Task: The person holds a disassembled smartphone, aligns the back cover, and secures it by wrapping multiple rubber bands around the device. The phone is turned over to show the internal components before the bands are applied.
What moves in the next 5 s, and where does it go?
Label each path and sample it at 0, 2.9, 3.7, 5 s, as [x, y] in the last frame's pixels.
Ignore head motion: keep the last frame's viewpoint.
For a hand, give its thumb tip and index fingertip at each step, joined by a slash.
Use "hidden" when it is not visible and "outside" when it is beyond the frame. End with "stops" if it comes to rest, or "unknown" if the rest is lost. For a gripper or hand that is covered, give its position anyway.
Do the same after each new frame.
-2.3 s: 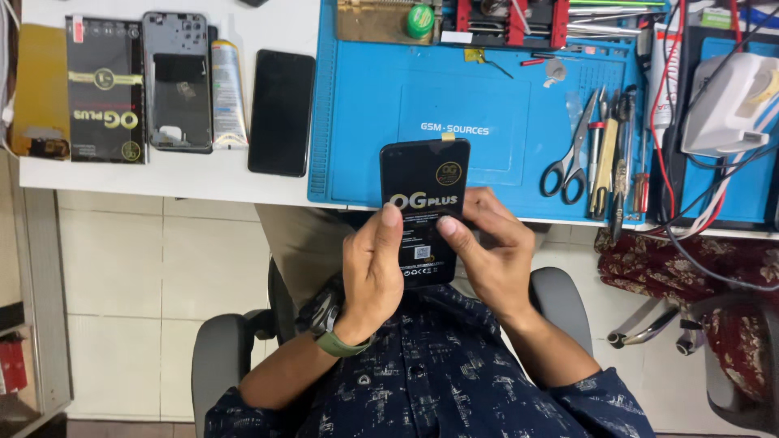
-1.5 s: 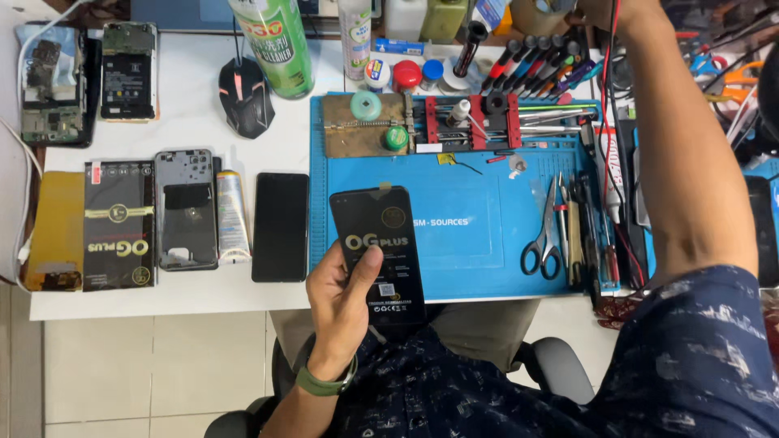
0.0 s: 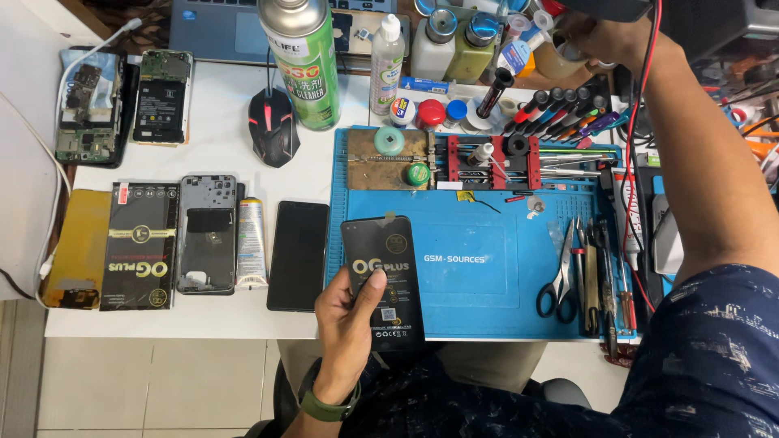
opened smartphone with OG Plus screen film: [383, 282] [377, 314] [384, 356] [409, 366]
left hand: [380, 282]/[387, 282] [375, 314]/[380, 303] [371, 357]/[384, 332] [431, 407]/[445, 319]
right hand: [563, 28]/[556, 20] [749, 105]/[709, 116] [510, 276]/[510, 245] outside/[474, 433]

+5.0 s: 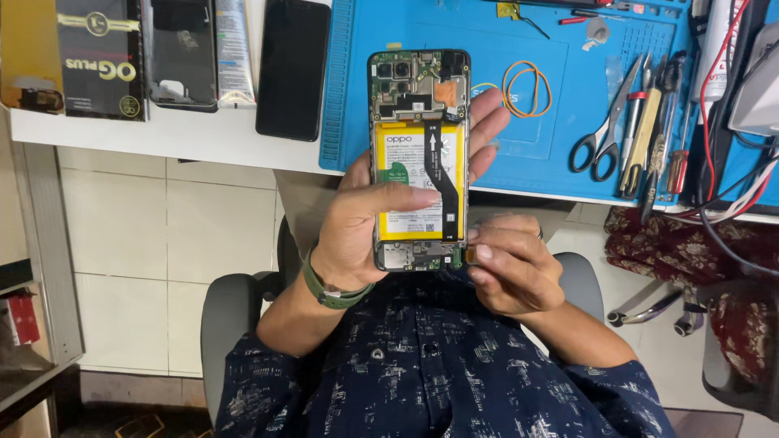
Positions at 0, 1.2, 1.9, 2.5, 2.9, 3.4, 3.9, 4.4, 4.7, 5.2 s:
opened smartphone with OG Plus screen film: [419, 161] [408, 145] [412, 148] [410, 146] [429, 147] [426, 148] [416, 144] [422, 145] [415, 147] [488, 134]
left hand: [441, 200]/[470, 111] [440, 184]/[451, 76] [445, 197]/[463, 91] [446, 199]/[465, 93] [455, 196]/[482, 101] [457, 198]/[477, 99] [453, 192]/[465, 91] [454, 187]/[466, 85] [450, 193]/[467, 91] [500, 149]/[545, 67]
right hand: [478, 275]/[482, 258] [457, 257]/[468, 250] [456, 262]/[472, 259] [463, 260]/[470, 256] [486, 269]/[495, 265] [486, 264]/[486, 260] [471, 258]/[475, 247] [475, 263]/[479, 249] [472, 285]/[505, 250] [505, 260]/[511, 243]

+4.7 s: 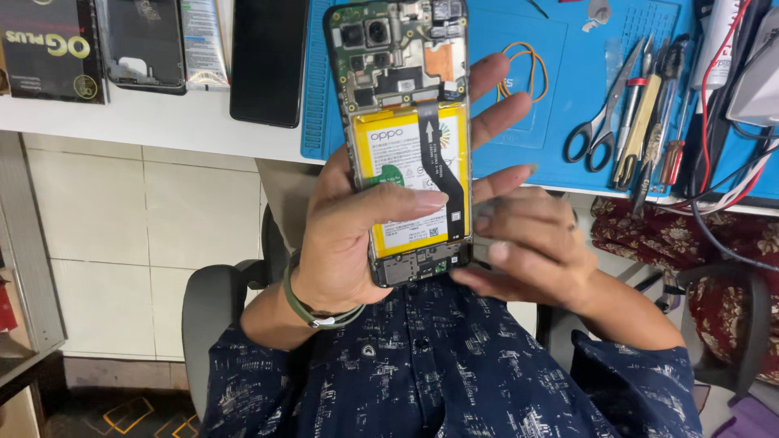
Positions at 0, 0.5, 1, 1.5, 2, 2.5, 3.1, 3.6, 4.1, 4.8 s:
opened smartphone with OG Plus screen film: [404, 144] [485, 128] [499, 134] [511, 128] [523, 127] [513, 129] [506, 130] [423, 126] [397, 140] [413, 146]
left hand: [444, 199]/[463, 79] [501, 151]/[552, 55] [521, 161]/[544, 81] [531, 168]/[546, 81] [548, 182]/[564, 79] [535, 178]/[545, 74] [530, 206]/[555, 77] [462, 187]/[491, 39] [446, 211]/[464, 73] [461, 210]/[501, 80]
right hand: [463, 285]/[499, 253] [499, 261]/[505, 243] [502, 267]/[512, 254] [508, 269]/[512, 255] [500, 265]/[507, 255] [495, 261]/[504, 249] [489, 256]/[493, 237] [469, 235]/[465, 214] [463, 243]/[458, 219] [481, 263]/[475, 221]

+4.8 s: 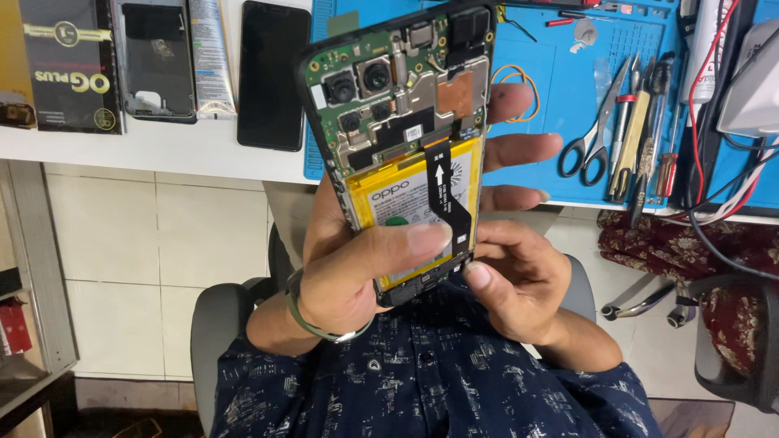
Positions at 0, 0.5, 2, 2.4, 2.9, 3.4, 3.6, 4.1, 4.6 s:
opened smartphone with OG Plus screen film: [407, 170] [419, 170] [413, 178] [413, 181] [406, 149] [450, 147] [445, 149] [446, 155] [433, 148]
left hand: [444, 232]/[480, 113] [460, 242]/[501, 109] [458, 262]/[500, 135] [466, 259]/[502, 145] [449, 213]/[477, 91] [457, 160]/[508, 89] [454, 156]/[496, 89] [456, 170]/[495, 90] [450, 173]/[479, 86]
right hand: [478, 278]/[472, 238] [483, 280]/[483, 239] [481, 265]/[475, 235] [482, 260]/[475, 232] [469, 250]/[469, 229] [489, 255]/[514, 272] [487, 248]/[500, 264] [492, 265]/[490, 274] [475, 247]/[476, 256]

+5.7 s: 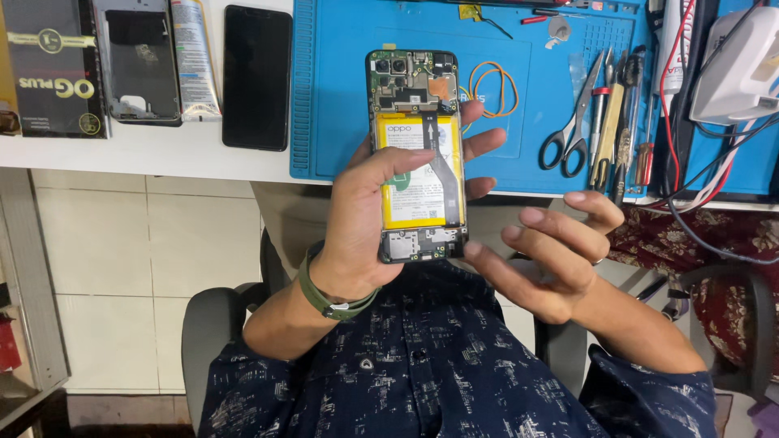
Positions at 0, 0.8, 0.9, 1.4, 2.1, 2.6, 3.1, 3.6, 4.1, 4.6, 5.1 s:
opened smartphone with OG Plus screen film: [416, 157] [418, 173] [420, 172] [441, 170] [433, 161] [428, 159] [422, 157] [356, 139] [376, 145] [357, 145] [363, 149]
orange rubber band: [487, 88] [487, 88] [487, 88] [487, 88] [487, 88] [487, 88] [487, 88] [489, 81] [522, 80] [506, 139] [542, 123]
left hand: [431, 160]/[454, 100] [437, 199]/[463, 108] [440, 206]/[466, 115] [453, 217]/[492, 131] [441, 193]/[474, 128] [441, 184]/[472, 120] [431, 178]/[466, 114] [355, 157]/[346, 110] [381, 157]/[365, 124] [367, 155]/[337, 114] [389, 150]/[392, 130]
right hand: [467, 247]/[469, 261] [478, 270]/[474, 292] [477, 271]/[473, 294] [482, 280]/[469, 292] [475, 277]/[465, 282] [478, 270]/[466, 281] [464, 266]/[462, 270] [495, 118]/[495, 113] [547, 82]/[545, 90] [509, 156]/[490, 111] [453, 187]/[440, 185]

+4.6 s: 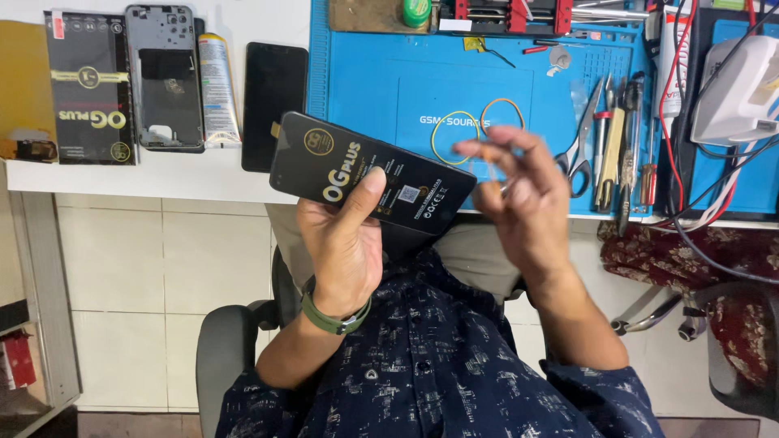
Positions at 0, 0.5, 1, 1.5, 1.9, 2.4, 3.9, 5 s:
opened smartphone with OG Plus screen film: [371, 174] [377, 178] [478, 260] [479, 285] [429, 283] [414, 278] [452, 271] [426, 201]
orange rubber band: [511, 170] [539, 164] [597, 149] [596, 223] [481, 189] [449, 168] [540, 118] hidden
left hand: [380, 183]/[353, 145] [402, 181]/[405, 161] [507, 300]/[515, 252] [487, 329]/[475, 333] [441, 306]/[460, 256] [432, 291]/[444, 276] [466, 290]/[454, 301] [356, 203]/[284, 142]
right hand: [515, 183]/[496, 140] [462, 212]/[450, 209] [548, 250]/[574, 177] [565, 294]/[535, 296] [468, 271]/[469, 270] [457, 259]/[449, 254] [483, 260]/[508, 160] [516, 240]/[520, 217]

